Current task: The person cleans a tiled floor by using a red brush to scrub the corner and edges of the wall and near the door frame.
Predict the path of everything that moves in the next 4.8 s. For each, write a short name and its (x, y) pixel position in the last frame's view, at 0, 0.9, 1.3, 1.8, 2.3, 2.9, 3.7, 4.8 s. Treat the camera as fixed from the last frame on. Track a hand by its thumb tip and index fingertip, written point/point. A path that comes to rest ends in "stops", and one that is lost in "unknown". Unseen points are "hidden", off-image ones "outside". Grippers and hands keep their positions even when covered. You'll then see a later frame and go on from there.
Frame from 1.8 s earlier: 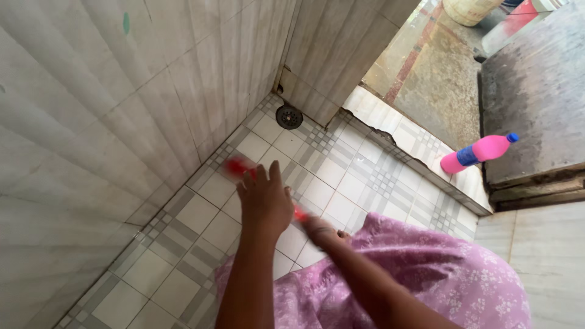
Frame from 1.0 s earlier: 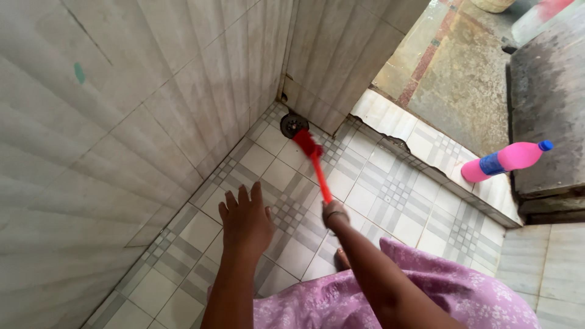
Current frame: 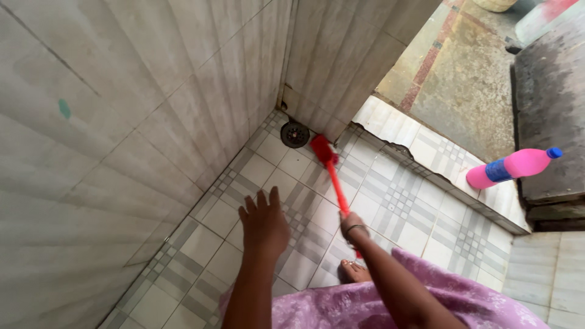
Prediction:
red long-handled scrub brush: (335, 182) (281, 200) (255, 197) (336, 201) (347, 197) (266, 189) (282, 257) (395, 200)
left hand: (283, 212)/(271, 186) (275, 217)/(265, 191) (283, 222)/(271, 191) (285, 213)/(277, 187) (269, 222)/(264, 188) (244, 230)/(239, 194) (295, 226)/(296, 189) (289, 227)/(289, 191)
right hand: (339, 212)/(345, 225) (307, 231)/(317, 234) (294, 248)/(304, 253) (326, 241)/(332, 250) (349, 225)/(357, 236) (279, 216)/(289, 224) (290, 270)/(300, 271) (395, 228)/(401, 238)

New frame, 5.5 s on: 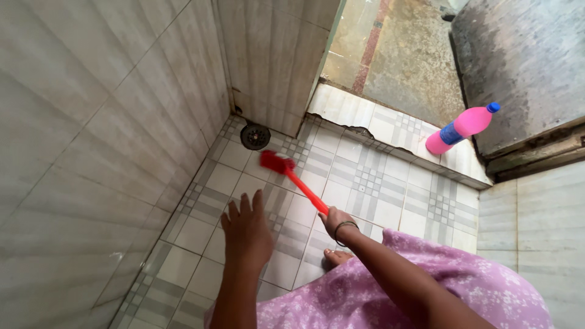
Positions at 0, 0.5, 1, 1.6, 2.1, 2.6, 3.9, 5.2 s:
red long-handled scrub brush: (303, 186) (303, 147) (293, 143) (299, 145) (326, 173) (283, 186) (246, 142) (212, 193)
left hand: (263, 222)/(256, 191) (253, 224)/(249, 190) (249, 228)/(246, 194) (247, 232)/(244, 196) (280, 228)/(267, 200) (303, 217)/(304, 222) (256, 167)/(237, 159) (237, 237)/(212, 222)
right hand: (320, 213)/(331, 217) (319, 166)/(332, 182) (307, 161)/(317, 171) (315, 165)/(327, 178) (342, 188)/(357, 206) (287, 239)/(290, 219) (365, 221)/(348, 196) (363, 235)/(348, 210)

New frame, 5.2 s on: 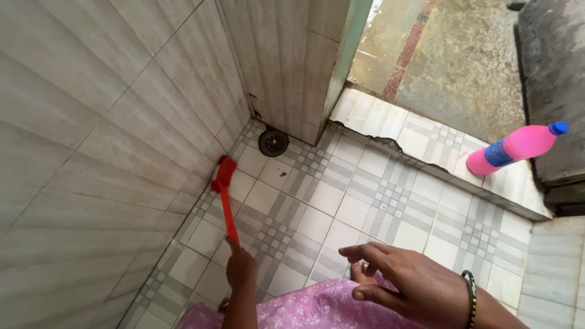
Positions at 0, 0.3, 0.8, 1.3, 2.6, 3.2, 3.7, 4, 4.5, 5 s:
red long-handled scrub brush: (226, 203) (240, 162) (212, 207) (241, 203) (131, 161) (125, 135) (137, 180) (107, 175) (24, 164) (4, 187)
left hand: (247, 249)/(224, 232) (250, 196)/(233, 178) (223, 249)/(205, 238) (242, 253)/(224, 236) (128, 264)/(112, 228) (135, 254)/(115, 229) (133, 283)/(108, 255) (112, 303)/(88, 269) outside/(39, 292) outside/(15, 322)
right hand: (354, 296)/(345, 257) (351, 306)/(344, 264) (322, 298)/(314, 253) (288, 251)/(294, 225) (128, 205)/(141, 215) (129, 191)/(126, 206) (125, 217)/(131, 235) (103, 238)/(128, 240) (40, 256)/(75, 261) (3, 282)/(28, 289)

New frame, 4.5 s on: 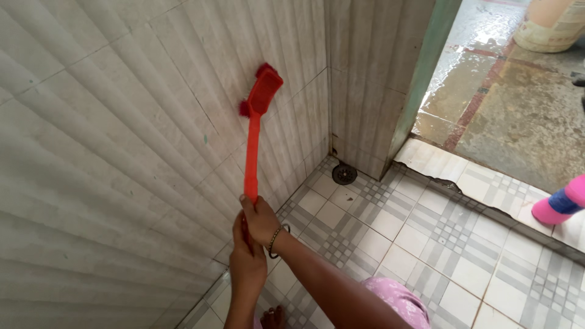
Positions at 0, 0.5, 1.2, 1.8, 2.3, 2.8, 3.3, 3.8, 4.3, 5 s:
red long-handled scrub brush: (252, 148) (243, 157) (244, 168) (253, 167) (272, 151) (289, 156) (298, 161) (313, 139) (308, 175) (295, 179)
left hand: (255, 233)/(243, 213) (240, 244)/(231, 226) (236, 251)/(225, 234) (247, 244)/(234, 229) (267, 228)/(255, 214) (283, 219)/(274, 206) (295, 213)/(269, 208) (281, 204)/(269, 206) (283, 203)/(267, 204) (285, 202)/(264, 202)
right hand: (244, 197)/(246, 211) (229, 204)/(227, 218) (227, 211)/(225, 224) (236, 207)/(239, 219) (258, 193)/(261, 205) (274, 190)/(275, 204) (287, 189)/(281, 203) (312, 162)/(302, 171) (305, 184)/(297, 200) (292, 190)/(282, 206)

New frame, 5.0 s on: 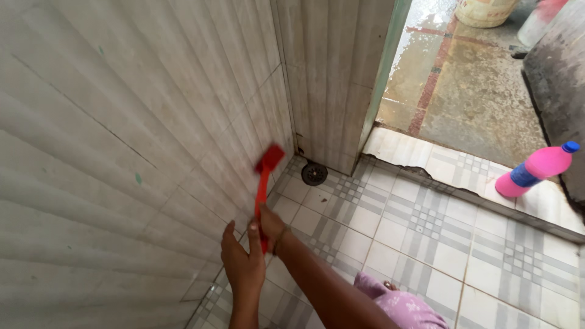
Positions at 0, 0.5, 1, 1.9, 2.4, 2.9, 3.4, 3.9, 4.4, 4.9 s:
red long-handled scrub brush: (262, 189) (266, 198) (270, 204) (260, 135) (239, 172) (255, 150) (277, 133) (270, 158) (305, 159) outside
left hand: (254, 223)/(230, 224) (253, 228)/(234, 227) (258, 229)/(235, 229) (249, 228)/(232, 224) (241, 224)/(259, 223) (245, 231)/(246, 227) (238, 220)/(240, 218) (263, 220)/(266, 216) (262, 219)/(263, 216) (265, 214)/(268, 213)
right hand: (261, 201)/(252, 221) (265, 210)/(258, 228) (269, 212)/(263, 230) (263, 177)/(256, 201) (253, 221)/(247, 242) (271, 197)/(271, 213) (286, 162)/(289, 188) (274, 183)/(272, 209) (310, 175)/(310, 198) (337, 49)/(344, 61)

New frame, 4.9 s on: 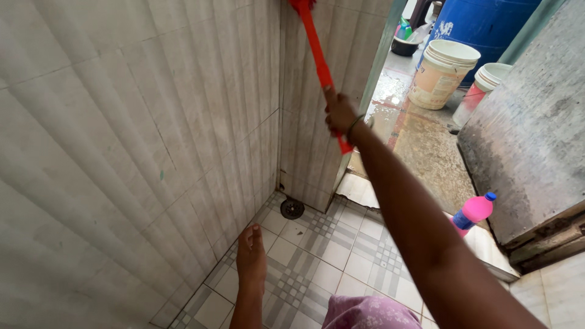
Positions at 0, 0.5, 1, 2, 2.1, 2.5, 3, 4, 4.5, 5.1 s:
red long-handled scrub brush: (318, 57) (355, 181) (376, 176) (420, 138) (411, 150) (362, 217) (300, 198) (322, 190) (310, 167) (341, 188)
left hand: (256, 224)/(255, 228) (268, 227)/(263, 230) (266, 231)/(261, 234) (274, 228)/(269, 229) (280, 226)/(274, 228) (288, 228)/(280, 231) (306, 236)/(319, 260) (319, 232)/(326, 246) (334, 208)/(325, 203) (353, 244)/(334, 218)
right hand: (326, 95)/(330, 106) (379, 203)/(389, 207) (400, 203)/(413, 204) (451, 161)/(474, 155) (440, 181)/(460, 186) (385, 239)/(401, 241) (308, 229)/(308, 240) (318, 220)/(311, 220) (340, 217)/(336, 211) (368, 196)/(360, 201)

